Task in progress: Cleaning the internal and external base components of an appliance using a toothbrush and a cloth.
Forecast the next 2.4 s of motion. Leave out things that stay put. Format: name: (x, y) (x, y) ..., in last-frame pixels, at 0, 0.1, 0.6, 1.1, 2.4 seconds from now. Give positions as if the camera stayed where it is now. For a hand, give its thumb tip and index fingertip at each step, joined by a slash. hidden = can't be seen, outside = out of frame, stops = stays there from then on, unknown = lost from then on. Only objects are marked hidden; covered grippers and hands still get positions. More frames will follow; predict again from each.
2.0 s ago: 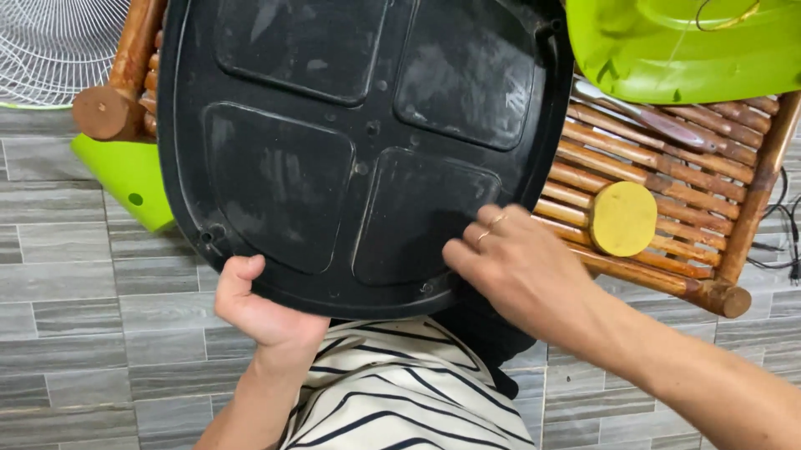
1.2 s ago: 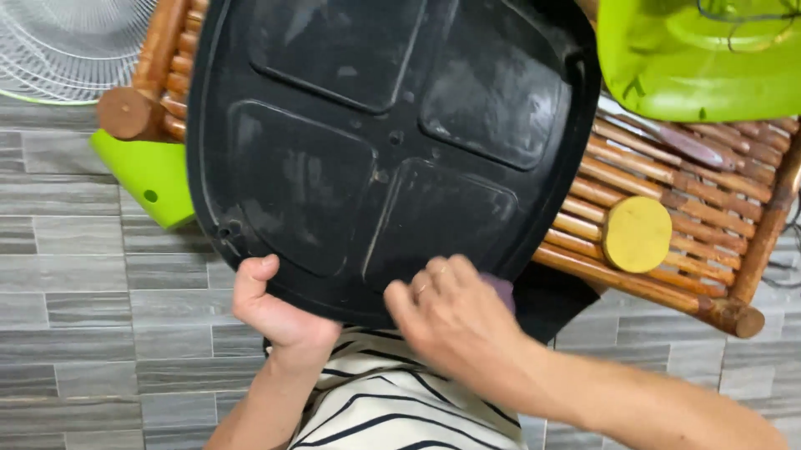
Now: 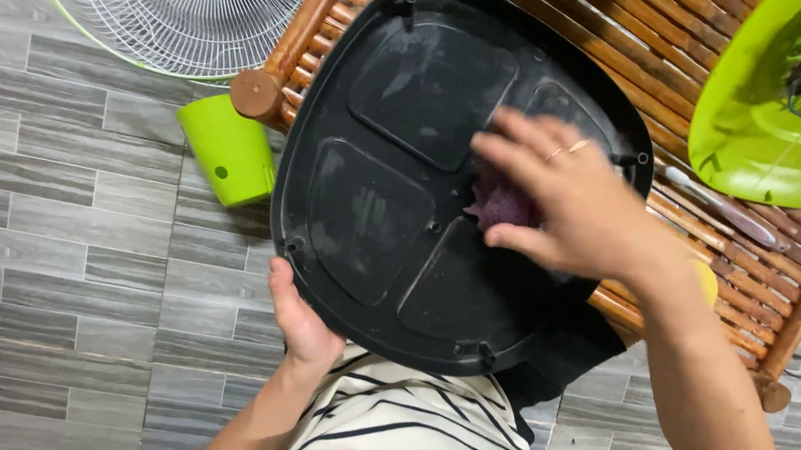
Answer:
black plastic fan base cover: (456, 191) (454, 197) (484, 208) (480, 220) (485, 216)
purple cloth: (501, 200) (478, 183) (329, 199) (375, 308) (419, 200)
left hand: (274, 267)/(319, 232) (270, 270)/(320, 230) (290, 266)/(335, 227) (277, 249)/(340, 217) (303, 218)/(338, 195)
right hand: (492, 229)/(480, 148) (482, 218)/(469, 176) (321, 251)/(316, 214) (382, 331)/(368, 312) (429, 239)/(423, 233)

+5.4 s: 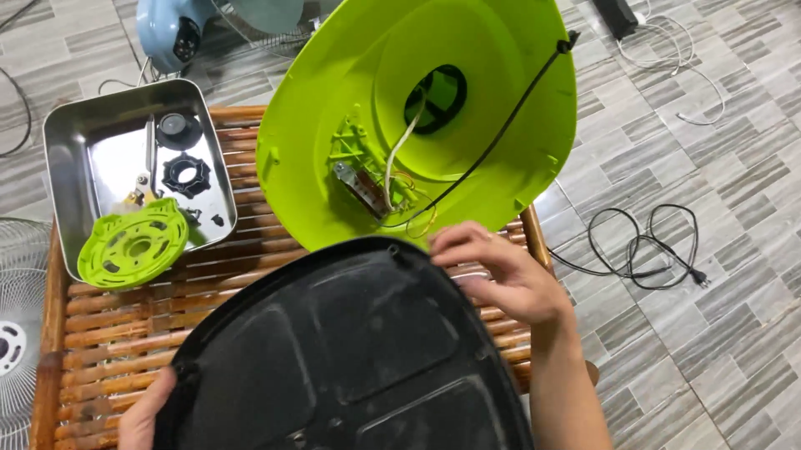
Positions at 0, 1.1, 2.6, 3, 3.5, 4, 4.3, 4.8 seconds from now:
black plastic fan base cover: (344, 406) (595, 295) (550, 205) (443, 161) (449, 167) (449, 173) (429, 165) (401, 162)
lime green fan base with stand: (419, 119) (419, 119) (419, 119) (419, 119) (419, 119) (332, 129) (317, 100) (346, 33)
right hand: (462, 291)/(436, 266) (683, 166)/(635, 190) (586, 163)/(560, 156) (552, 148)/(552, 131) (554, 155)/(565, 137) (553, 162)/(567, 143) (539, 155)/(555, 139) (522, 154)/(541, 132)

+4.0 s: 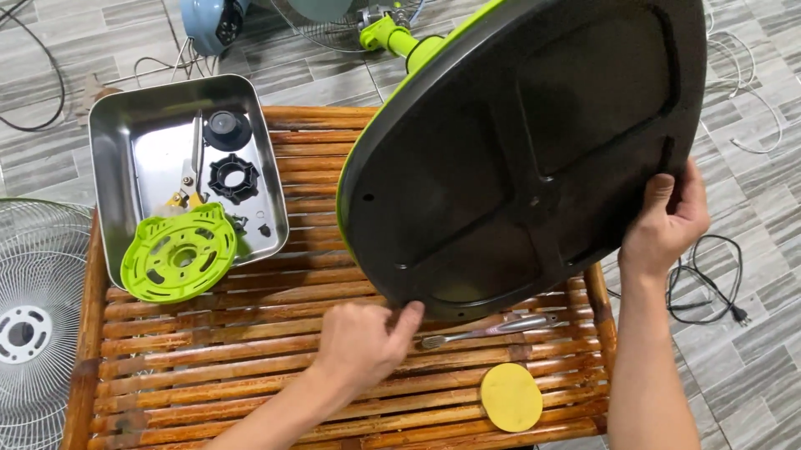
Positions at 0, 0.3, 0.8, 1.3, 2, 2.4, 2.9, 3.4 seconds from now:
black plastic fan base cover: (528, 181) (501, 171) (466, 167) (396, 162) (398, 157) (422, 147) (434, 166) (410, 203)
lime green fan base with stand: (376, 125) (366, 87) outside outside (493, 39) (520, 59) (547, 121) hidden
left hand: (415, 308)/(382, 343) (392, 298)/(376, 276) (363, 289)/(350, 252) (272, 257)/(279, 274) (274, 250)/(257, 228) (309, 250)/(275, 218) (333, 255)/(293, 204) (250, 242)/(244, 194)
right hand: (659, 171)/(671, 148) (634, 162)/(650, 142) (617, 161)/(636, 134) (575, 183)/(566, 138) (562, 223)/(567, 145) (576, 213)/(579, 141) (599, 199)/(576, 128) (556, 159)/(547, 137)

